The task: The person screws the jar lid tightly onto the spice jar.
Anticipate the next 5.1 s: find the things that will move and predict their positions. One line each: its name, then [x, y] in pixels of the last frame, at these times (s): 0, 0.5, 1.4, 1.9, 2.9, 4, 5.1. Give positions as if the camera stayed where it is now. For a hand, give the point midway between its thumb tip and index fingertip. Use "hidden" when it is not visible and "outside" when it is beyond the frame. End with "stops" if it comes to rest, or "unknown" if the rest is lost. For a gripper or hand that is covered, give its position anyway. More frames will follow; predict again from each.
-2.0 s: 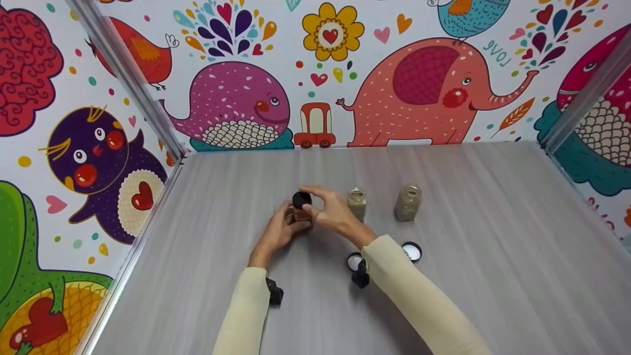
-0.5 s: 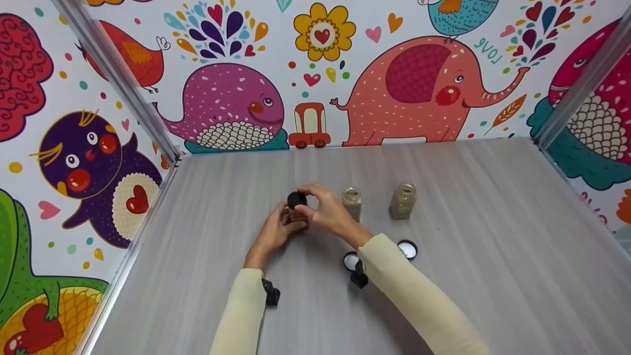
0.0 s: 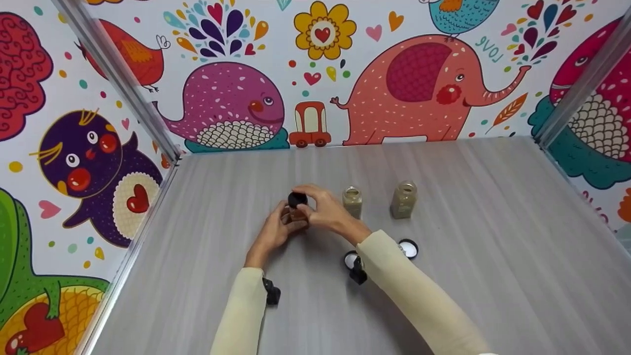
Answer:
left hand: [302, 215] [302, 214] [302, 215] [302, 215] [301, 215] [301, 215] [312, 230]
right hand: [295, 203] [293, 203] [294, 203] [295, 203] [294, 203] [295, 204] [331, 225]

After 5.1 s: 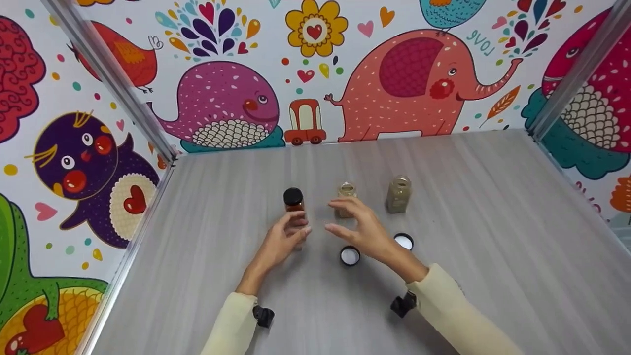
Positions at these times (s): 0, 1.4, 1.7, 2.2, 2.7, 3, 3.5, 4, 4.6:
black jar lid: [350, 255] [350, 255] [350, 255] [349, 255] [353, 247] [355, 237] [363, 216] [366, 193] [356, 183]
left hand: [308, 226] [345, 204] stops
right hand: [326, 221] [352, 256] [349, 258] [348, 262] [352, 251] [355, 243] [361, 220] [362, 196] [354, 188]

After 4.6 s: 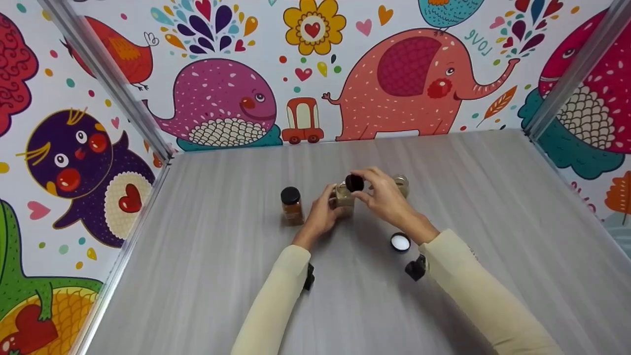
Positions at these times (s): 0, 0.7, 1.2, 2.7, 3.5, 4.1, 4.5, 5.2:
right hand: [351, 187] [345, 187] stops

